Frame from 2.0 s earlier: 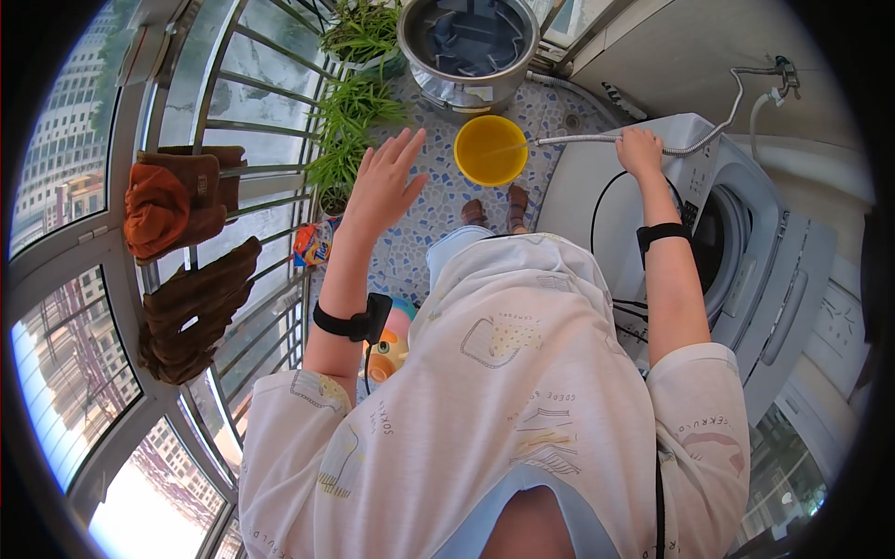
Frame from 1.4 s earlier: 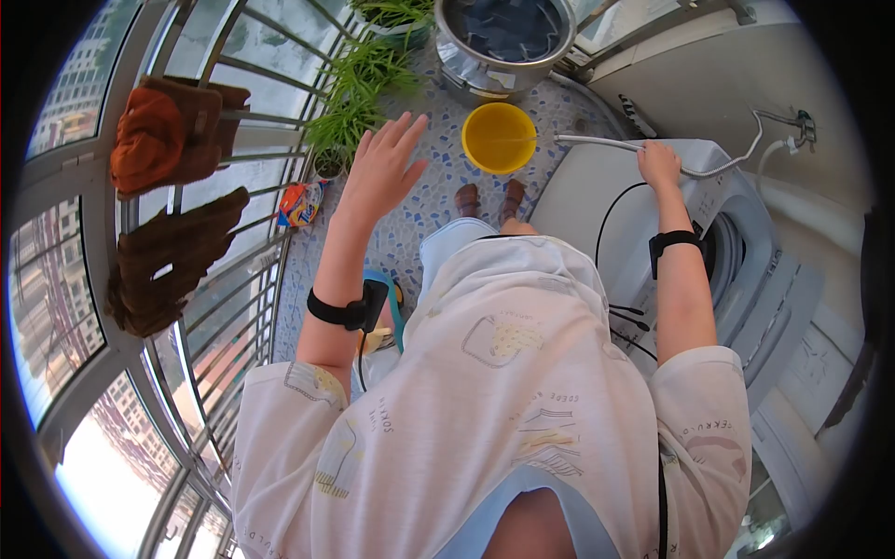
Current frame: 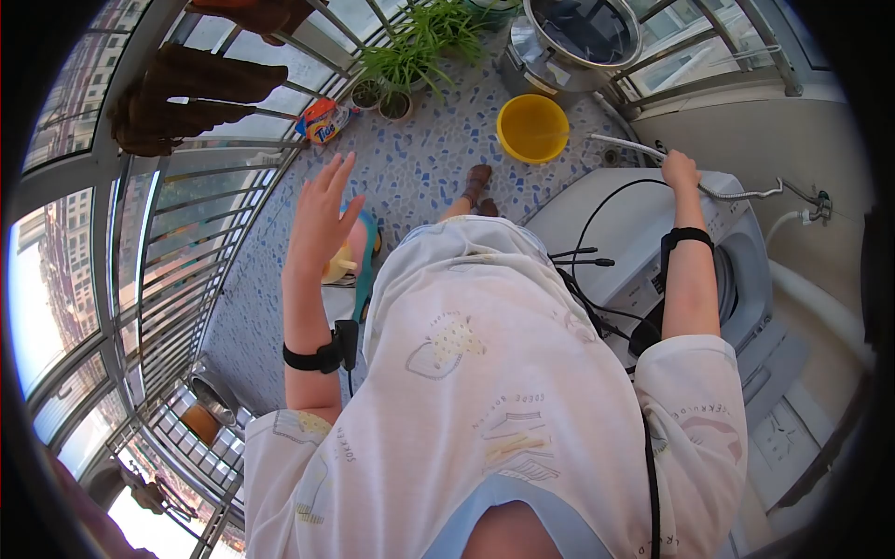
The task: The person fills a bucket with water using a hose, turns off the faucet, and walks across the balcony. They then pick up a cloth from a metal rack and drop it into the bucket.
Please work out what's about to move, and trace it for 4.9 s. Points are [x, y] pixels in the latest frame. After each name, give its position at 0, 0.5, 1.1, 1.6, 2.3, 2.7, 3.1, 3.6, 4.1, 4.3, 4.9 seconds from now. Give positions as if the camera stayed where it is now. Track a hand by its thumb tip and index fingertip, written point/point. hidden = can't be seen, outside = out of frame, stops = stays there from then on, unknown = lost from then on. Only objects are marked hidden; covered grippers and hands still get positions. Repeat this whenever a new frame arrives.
left hand: [358, 193]/[350, 150] [350, 215]/[340, 174] stops

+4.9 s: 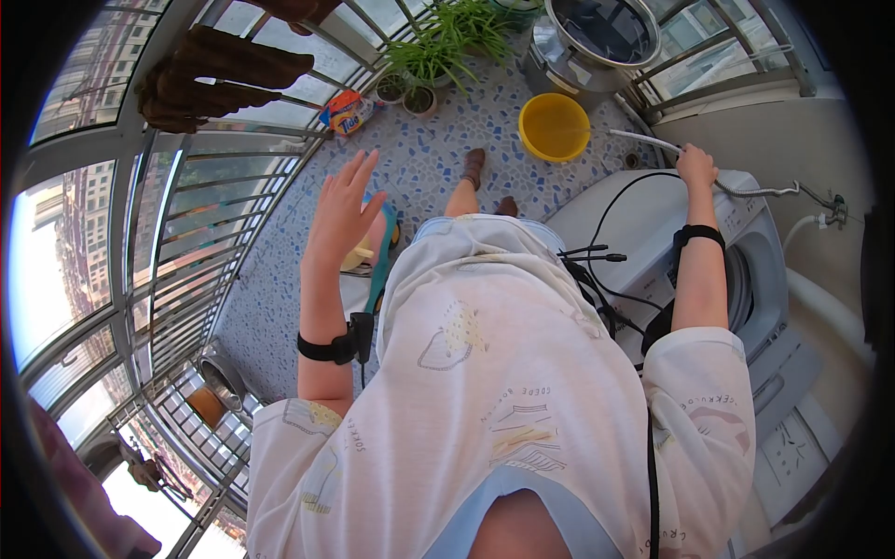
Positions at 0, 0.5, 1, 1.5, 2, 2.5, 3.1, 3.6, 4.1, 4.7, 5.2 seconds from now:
left hand: [380, 190]/[374, 149] [382, 184]/[377, 141] [386, 181]/[384, 140] [391, 178]/[388, 135] [393, 172]/[391, 128] [399, 173]/[396, 126] [393, 172]/[390, 127] [389, 173]/[384, 130] stops

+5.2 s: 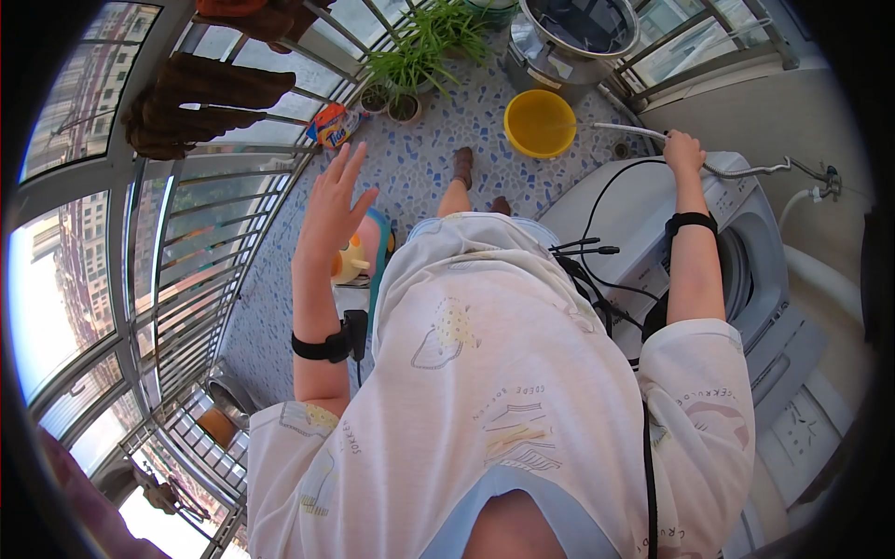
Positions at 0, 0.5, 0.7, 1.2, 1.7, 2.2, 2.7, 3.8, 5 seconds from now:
left hand: [372, 186]/[361, 142] [372, 183]/[361, 138] [372, 178]/[361, 133] [368, 180]/[356, 136] [370, 181]/[357, 137] [372, 177]/[360, 134] [368, 173]/[356, 131] [364, 168]/[350, 130] [356, 159]/[342, 118]

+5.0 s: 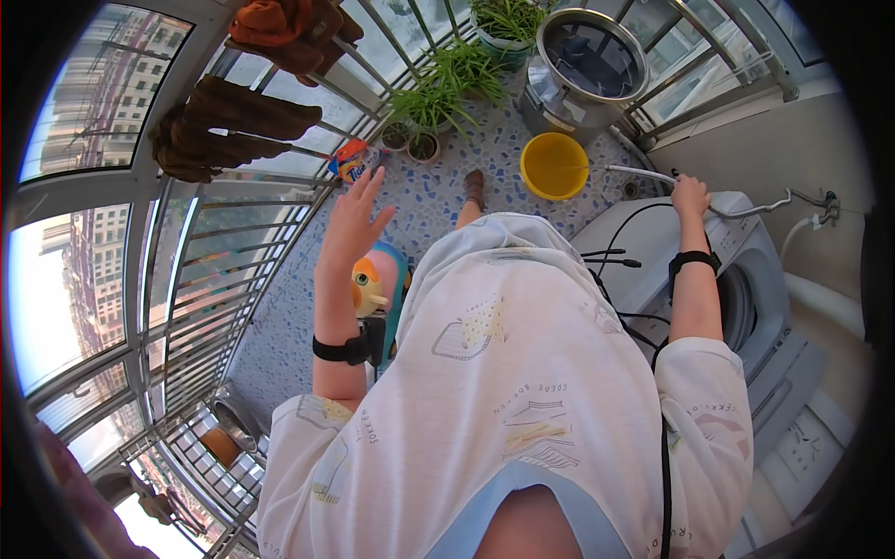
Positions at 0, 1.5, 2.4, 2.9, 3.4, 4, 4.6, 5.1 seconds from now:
left hand: [391, 204]/[379, 165] [383, 186]/[373, 146] [389, 169]/[379, 129] [388, 171]/[377, 133] [390, 193]/[383, 151] [418, 172]/[420, 132] [426, 90]/[437, 59] [654, 45]/[683, 31]
right hand: [679, 181]/[679, 179] [678, 178]/[679, 179] [679, 180]/[679, 179] [678, 179]/[679, 179] [678, 180]/[678, 179] [680, 180]/[683, 179] [682, 176]/[689, 180] [808, 162]/[811, 171]

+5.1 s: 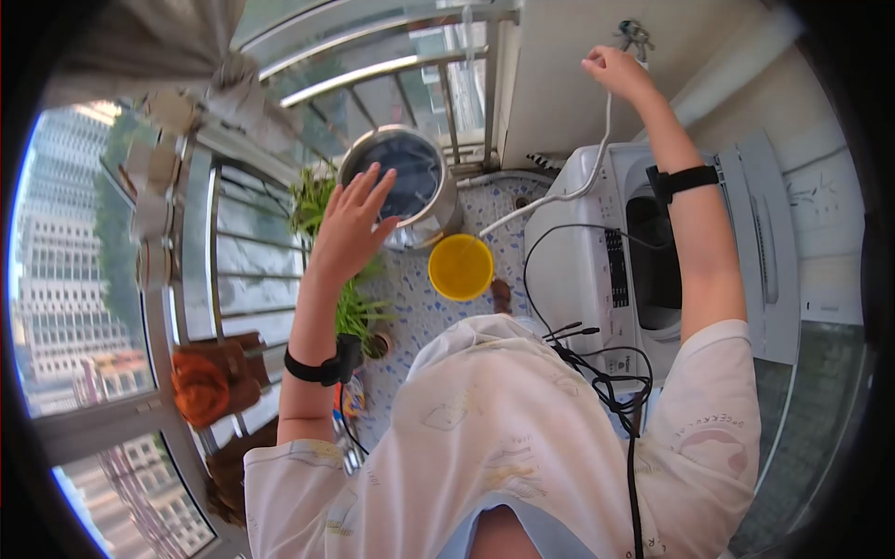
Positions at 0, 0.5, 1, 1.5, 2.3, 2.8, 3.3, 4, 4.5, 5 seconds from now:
left hand: [392, 215]/[392, 169] [530, 125]/[544, 83] [557, 119]/[570, 81] [526, 131]/[533, 88] [402, 243]/[391, 199] [358, 314]/[341, 279] [358, 321]/[342, 286] [409, 263]/[412, 220] [460, 229]/[479, 189] [415, 187]/[440, 158]
right hand: [582, 64]/[592, 60] [653, 37]/[661, 37] [633, 26]/[639, 28] [628, 25]/[640, 23] [576, 75]/[600, 46] unknown

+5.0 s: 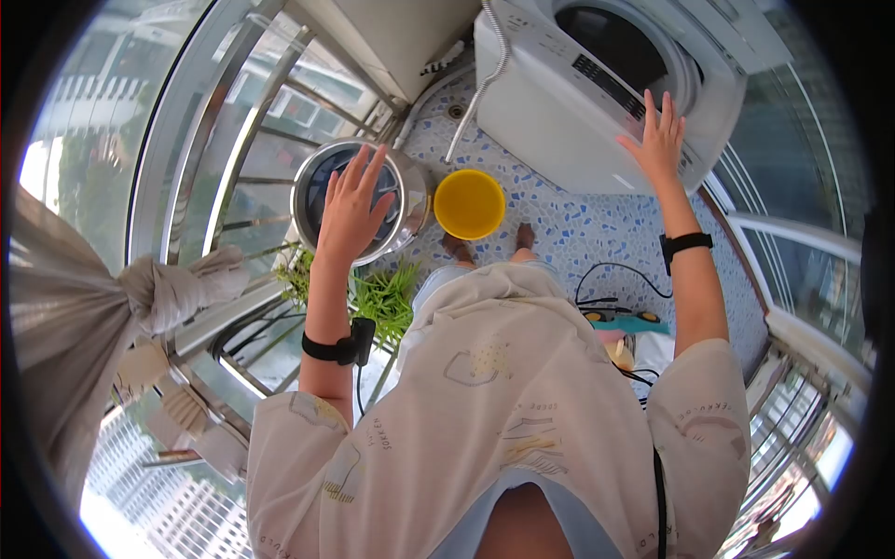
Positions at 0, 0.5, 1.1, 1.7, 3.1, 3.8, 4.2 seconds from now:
left hand: [391, 190]/[386, 143] [454, 212]/[456, 163] [498, 236]/[504, 190] [516, 237]/[525, 191] [528, 217]/[540, 174] [599, 182]/[622, 151] [680, 144]/[704, 139]
right hand: [621, 129]/[646, 87] [630, 150]/[663, 107] [631, 151]/[659, 106] [630, 157]/[663, 114] [629, 156]/[661, 113] [632, 156]/[661, 111] [635, 164]/[665, 123]

